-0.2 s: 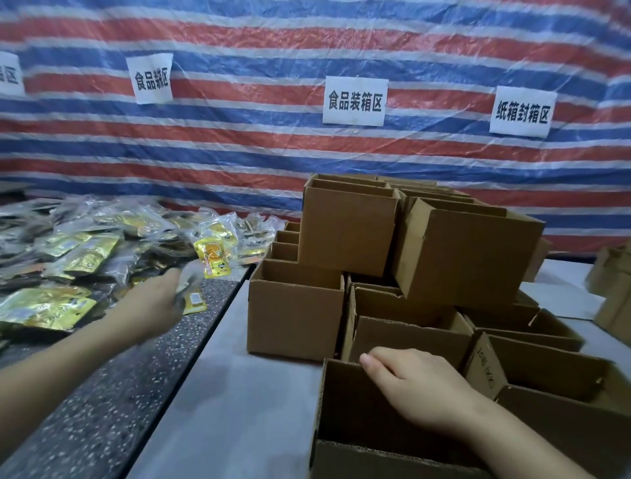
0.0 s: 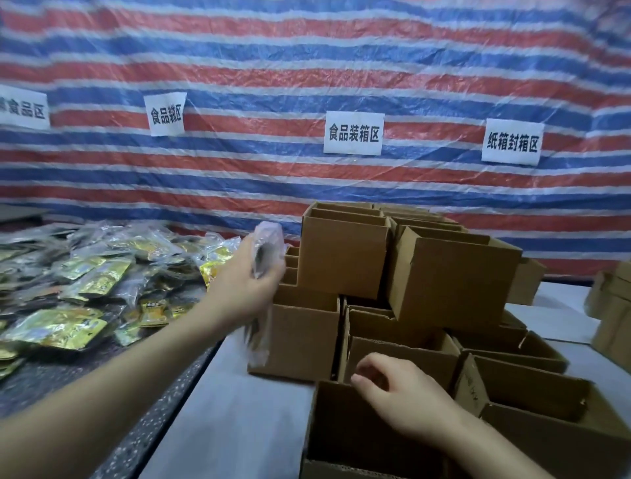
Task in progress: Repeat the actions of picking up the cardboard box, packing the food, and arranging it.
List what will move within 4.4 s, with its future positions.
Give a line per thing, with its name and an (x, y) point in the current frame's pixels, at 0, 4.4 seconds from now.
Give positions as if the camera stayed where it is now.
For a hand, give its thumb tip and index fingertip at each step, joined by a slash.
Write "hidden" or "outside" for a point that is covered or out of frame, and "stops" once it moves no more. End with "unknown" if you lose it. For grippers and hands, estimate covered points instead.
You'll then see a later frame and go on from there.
open cardboard box: (380, 439) (279, 398)
left hand: (289, 254)/(278, 230) (237, 338)/(244, 350)
right hand: (345, 372)/(346, 369) (309, 335)/(315, 316)

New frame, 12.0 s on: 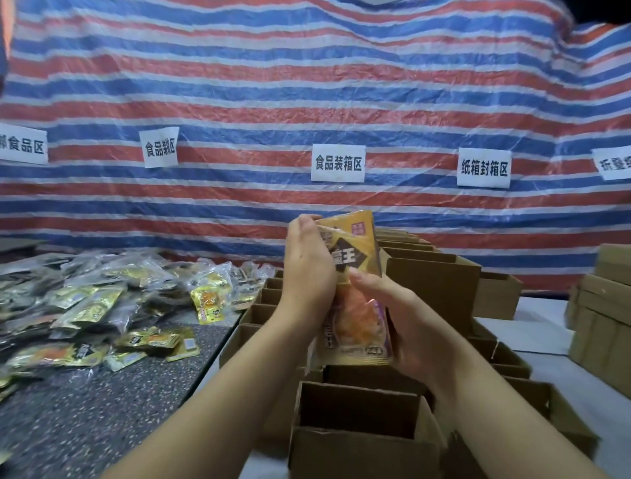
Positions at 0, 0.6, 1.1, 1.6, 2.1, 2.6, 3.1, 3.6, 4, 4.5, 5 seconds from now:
open cardboard box: (365, 435) (365, 435) (375, 475) (374, 477) outside (370, 469) (371, 455) (363, 429) stops
bagged gold snack packets: (350, 288) (382, 376) (342, 453) hidden hidden hidden hidden hidden hidden hidden hidden
bagged gold snack packets: (91, 307) (91, 307) (91, 307) (91, 307) (91, 307) (91, 307) (91, 307) (91, 307) (91, 307) (99, 307) (161, 286)
left hand: (307, 210)/(334, 219) (309, 368)/(317, 374) (305, 401)/(323, 398) (308, 405)/(325, 397) (311, 400)/(329, 399) (304, 400)/(320, 395) (303, 401)/(321, 396) (274, 343)/(287, 350) (193, 307)/(194, 308) (127, 327)/(126, 318) (157, 246)/(155, 259)
right hand: (341, 277)/(323, 260) (371, 384)/(359, 347) outside/(345, 476) (354, 473)/(344, 465) (338, 464)/(332, 471) (333, 441)/(339, 470) (328, 440)/(333, 468) (321, 377)/(324, 397) (239, 302)/(238, 291) (207, 302)/(209, 298) (193, 305)/(201, 277)

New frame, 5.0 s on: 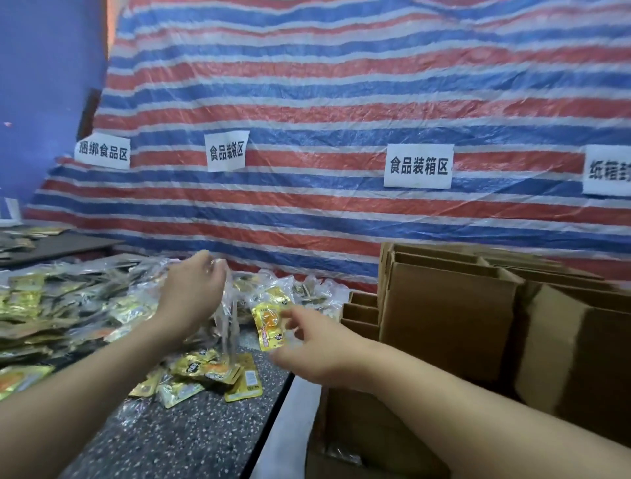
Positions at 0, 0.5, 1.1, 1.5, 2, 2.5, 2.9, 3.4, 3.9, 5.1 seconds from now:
open cardboard box: outside outside outside outside outside outside outside outside outside (423, 340)
bagged gold snack packets: (223, 316) (542, 353) outside outside outside outside outside outside outside (423, 275)
left hand: (221, 261)/(217, 277) (437, 231)/(452, 253) outside outside/(527, 452) outside outside outside outside outside (419, 258)/(426, 283)
right hand: (266, 352)/(275, 307) (436, 427)/(468, 247) outside outside unknown

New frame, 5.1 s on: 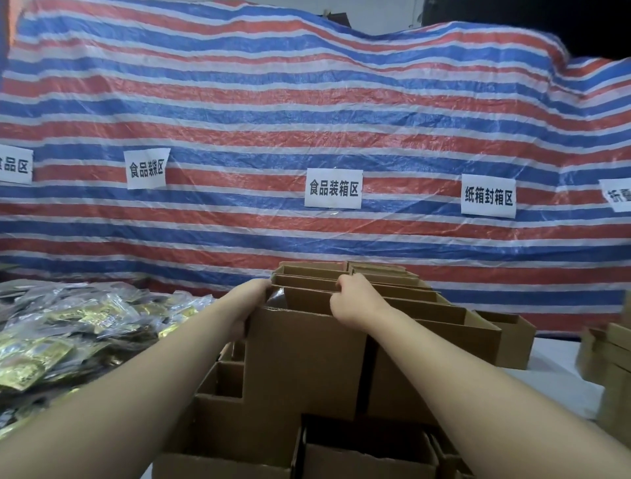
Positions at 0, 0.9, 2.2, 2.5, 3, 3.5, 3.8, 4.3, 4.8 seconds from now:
open cardboard box: (511, 339) (511, 339) (513, 337) (569, 375) outside outside outside outside outside
left hand: (278, 282)/(286, 303) (572, 363)/(595, 372) (473, 357)/(455, 340) (537, 365)/(521, 341) outside unknown
right hand: (336, 294)/(336, 278) (590, 323)/(581, 331) (481, 332)/(478, 329) (539, 334)/(540, 333) outside (499, 347)/(483, 359) outside outside outside

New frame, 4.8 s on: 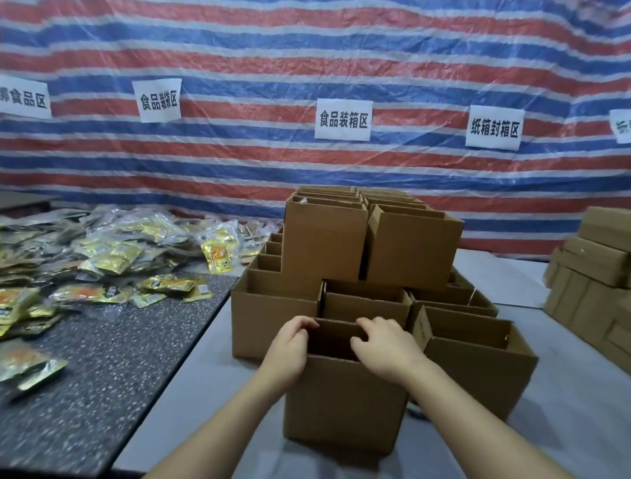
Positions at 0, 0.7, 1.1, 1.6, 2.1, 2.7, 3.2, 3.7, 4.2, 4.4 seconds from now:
open cardboard box: (345, 387) (344, 379) (344, 354) (344, 354) (344, 354) (344, 354) (344, 354) (348, 379) (354, 374) (355, 372)
bagged gold snack packets: (113, 258) (113, 258) (113, 258) (118, 253) (124, 259) (274, 218) (392, 256) (337, 323) hidden hidden
left hand: (300, 327)/(319, 326) (306, 315)/(317, 316) (221, 263)/(228, 262) (130, 272)/(125, 266) (120, 279)/(112, 264) (291, 244)/(289, 222) (325, 291)/(331, 278) (307, 325)/(323, 323) stops
right hand: (350, 332)/(356, 311) (342, 327)/(354, 313) (278, 276)/(283, 286) (219, 250)/(222, 250) (229, 258)/(230, 248) (264, 208)/(271, 216) (370, 254)/(367, 240) (329, 346)/(327, 346) (327, 370)/(322, 370) (345, 382)/(341, 384)

